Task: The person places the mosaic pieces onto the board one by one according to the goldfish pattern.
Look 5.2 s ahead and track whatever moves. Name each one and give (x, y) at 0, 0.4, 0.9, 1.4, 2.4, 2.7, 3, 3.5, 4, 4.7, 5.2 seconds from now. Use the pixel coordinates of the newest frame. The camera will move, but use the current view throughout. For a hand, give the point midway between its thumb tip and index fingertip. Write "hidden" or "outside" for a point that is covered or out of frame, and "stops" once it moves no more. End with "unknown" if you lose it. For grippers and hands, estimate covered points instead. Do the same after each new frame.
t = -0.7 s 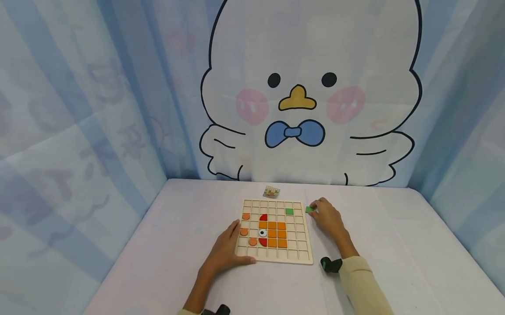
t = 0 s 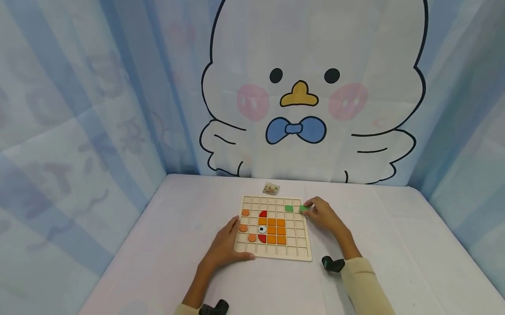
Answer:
green square mosaic tile: (304, 208) (293, 213) (290, 215) stops
green square mosaic tile: hidden (326, 212) (326, 212) (326, 212) (326, 212) (326, 212) (326, 212) (326, 213) (319, 213) (301, 214) (299, 215)
right hand: (304, 208) (294, 212) (291, 215) (291, 214) (310, 208) (323, 208) (325, 212) (325, 213) (318, 212) (300, 214) (298, 215)

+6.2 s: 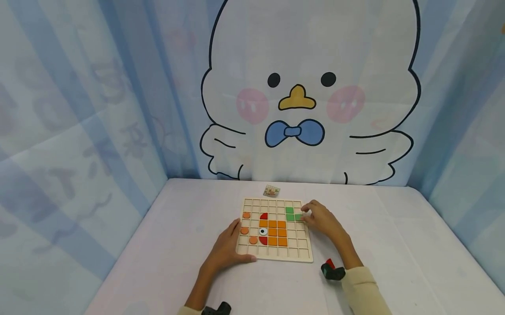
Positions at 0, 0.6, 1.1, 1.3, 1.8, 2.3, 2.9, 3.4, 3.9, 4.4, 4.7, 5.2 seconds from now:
red quarter-circle mosaic tile: (330, 263) (330, 263) (330, 263) (329, 263) (327, 253) (323, 246) (322, 247) (321, 246) (313, 241) (296, 240) stops
right hand: (302, 214) (315, 229) (326, 257) (327, 263) (325, 255) (321, 247) (322, 246) (318, 247) (310, 243) (294, 242) (290, 242) (290, 243)

